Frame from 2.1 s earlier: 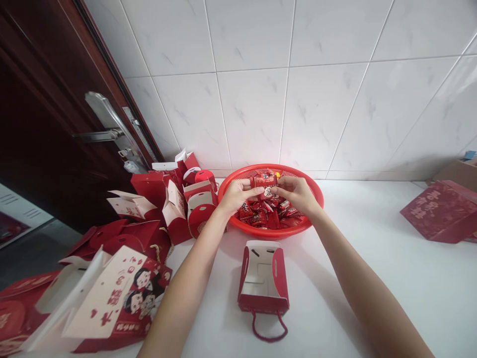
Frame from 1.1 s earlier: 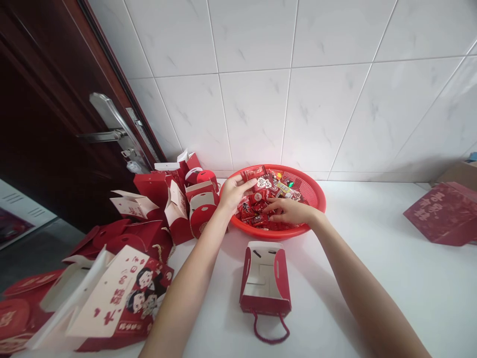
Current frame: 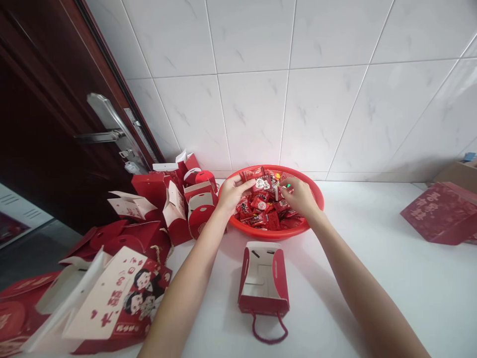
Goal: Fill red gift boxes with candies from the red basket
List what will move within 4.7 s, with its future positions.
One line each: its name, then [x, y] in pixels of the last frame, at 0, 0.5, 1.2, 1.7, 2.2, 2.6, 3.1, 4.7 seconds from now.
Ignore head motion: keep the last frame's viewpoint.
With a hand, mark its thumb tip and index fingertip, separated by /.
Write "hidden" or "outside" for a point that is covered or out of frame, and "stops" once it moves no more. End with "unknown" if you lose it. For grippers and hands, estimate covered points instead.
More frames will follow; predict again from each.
red gift box with dark red cord handles: [263, 282] [263, 282] [263, 282] [263, 282] [263, 282] [263, 282] [263, 282] [278, 293]
handful of red wrapped candies: [256, 182] [257, 182] [257, 182] [257, 182] [258, 184] [260, 184] [249, 191] [283, 276]
left hand: [260, 181]/[256, 176] [261, 182]/[257, 178] [262, 183]/[257, 177] [261, 183]/[256, 177] [262, 185]/[259, 179] [263, 182]/[260, 180] [259, 190]/[259, 178] unknown
right hand: [282, 190]/[275, 188] [278, 217]/[260, 215] [270, 217]/[258, 214] [265, 217]/[256, 216] [266, 220]/[261, 222] [270, 198]/[274, 199] [276, 225]/[286, 215] [307, 260]/[308, 262]

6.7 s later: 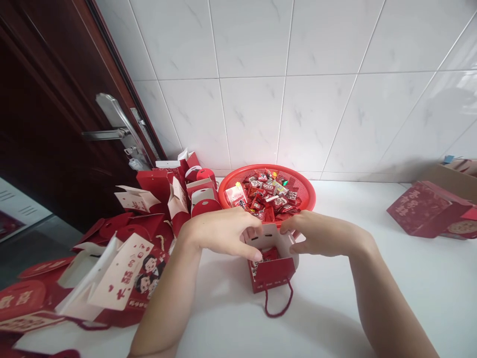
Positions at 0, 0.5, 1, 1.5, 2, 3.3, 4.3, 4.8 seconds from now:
red gift box with dark red cord handles: [272, 261] [268, 274] [269, 277] [269, 275] [266, 275] [271, 272] [276, 283] [280, 280]
left hand: [262, 260]/[259, 244] [276, 279]/[254, 241] [266, 276]/[257, 264] [254, 280]/[257, 259] [261, 272]/[257, 248] [272, 265]/[253, 250] [285, 265]/[262, 252] [258, 278]/[272, 235]

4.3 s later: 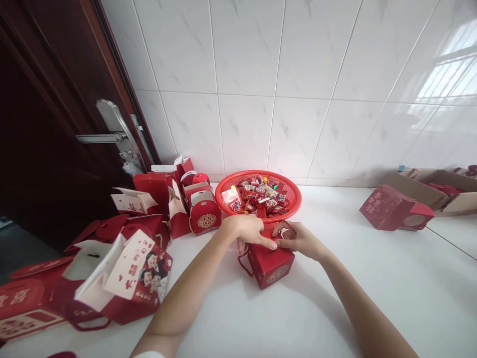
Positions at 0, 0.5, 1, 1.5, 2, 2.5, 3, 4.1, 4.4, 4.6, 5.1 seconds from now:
red gift box with dark red cord handles: [271, 262] [274, 260] [288, 265] [298, 261] [334, 231] [365, 211] [373, 214] stops
left hand: [277, 253]/[257, 245] [254, 265]/[265, 231] [265, 220]/[267, 210] [293, 224]/[290, 200] [289, 234]/[287, 227] [278, 251]/[274, 245] [276, 251]/[273, 246] [266, 237]/[243, 243] [251, 222]/[234, 240] [246, 225]/[227, 239] [220, 212]/[211, 231]
right hand: [271, 242]/[275, 239] [272, 242]/[277, 241] [281, 222]/[290, 226] [284, 229]/[285, 223] [333, 196]/[334, 194] [373, 192]/[373, 193] [377, 187]/[376, 187] [305, 221]/[301, 218] [304, 227]/[299, 224] [299, 229]/[293, 228] [296, 232]/[292, 233]

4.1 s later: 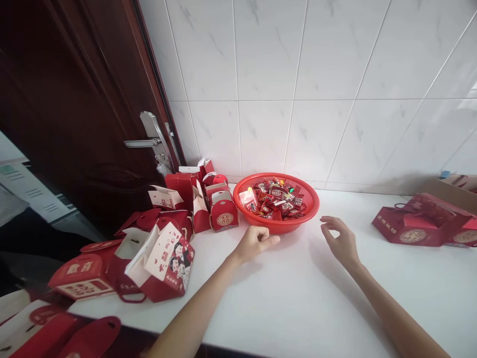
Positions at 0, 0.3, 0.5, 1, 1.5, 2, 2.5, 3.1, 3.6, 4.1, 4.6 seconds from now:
red gift box with beige cord handles: [223, 212] [223, 212] [223, 212] [223, 212] [226, 211] [225, 214] [242, 234] [295, 249] [293, 244] [287, 249] [279, 256]
left hand: [282, 237]/[259, 241] [268, 222]/[251, 238] [263, 224]/[244, 236] [238, 210]/[230, 227] [220, 210]/[221, 196] [217, 213]/[220, 214] [224, 221]/[219, 228] [294, 264]/[303, 273] [285, 245]/[292, 250] [282, 250]/[281, 234] [274, 261]/[266, 241]
right hand: [323, 225]/[318, 222] [321, 231]/[317, 229] [316, 233]/[310, 231] [313, 236]/[308, 237] [313, 238]/[308, 239] [311, 239]/[306, 243] [309, 239]/[305, 243] [311, 259]/[306, 226] [315, 240]/[310, 227] [317, 238]/[313, 224] [310, 246]/[302, 239]

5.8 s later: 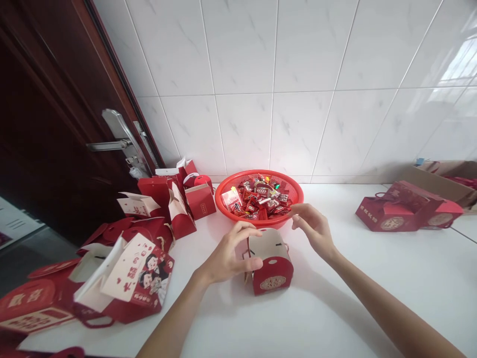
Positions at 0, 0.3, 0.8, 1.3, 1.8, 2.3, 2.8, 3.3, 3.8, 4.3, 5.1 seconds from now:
handful of red wrapped candies: hidden hidden hidden hidden [255, 194] [250, 186] [249, 186] [249, 192] [259, 191] [251, 184] [250, 182]
left hand: [266, 263]/[265, 236] [254, 235]/[261, 226] [255, 221]/[249, 205] [255, 221]/[249, 216] [259, 201]/[250, 203] [255, 189]/[254, 192] [253, 193]/[253, 189] [247, 198]/[255, 193] [259, 194]/[258, 196] [252, 183]/[248, 187] [251, 180]/[246, 186]
right hand: [293, 213]/[289, 210] [270, 206]/[266, 209] [265, 217]/[266, 205] [269, 217]/[261, 202] [270, 195]/[269, 192] [272, 185]/[272, 181] [272, 185]/[273, 183] [269, 185]/[270, 183] [263, 190]/[264, 188] [270, 188]/[268, 186] [270, 192]/[267, 198]

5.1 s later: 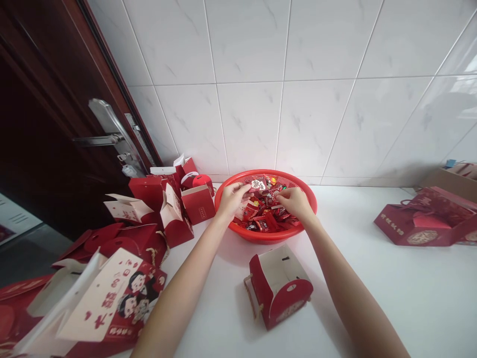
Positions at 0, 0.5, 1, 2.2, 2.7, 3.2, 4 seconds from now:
handful of red wrapped candies: [255, 186] [254, 187] [262, 195] [264, 193] stops
left hand: [256, 183]/[250, 189] [257, 184]/[250, 190] [264, 193]/[255, 198] [264, 192]/[261, 191] [264, 191]/[260, 190] [262, 191]/[259, 191] [262, 195]/[260, 192]
right hand: [278, 197]/[274, 203] [281, 193]/[277, 186] [279, 192]/[276, 177] [269, 197]/[267, 187] [270, 197]/[268, 186] [268, 194]/[266, 186] [268, 201]/[266, 185]

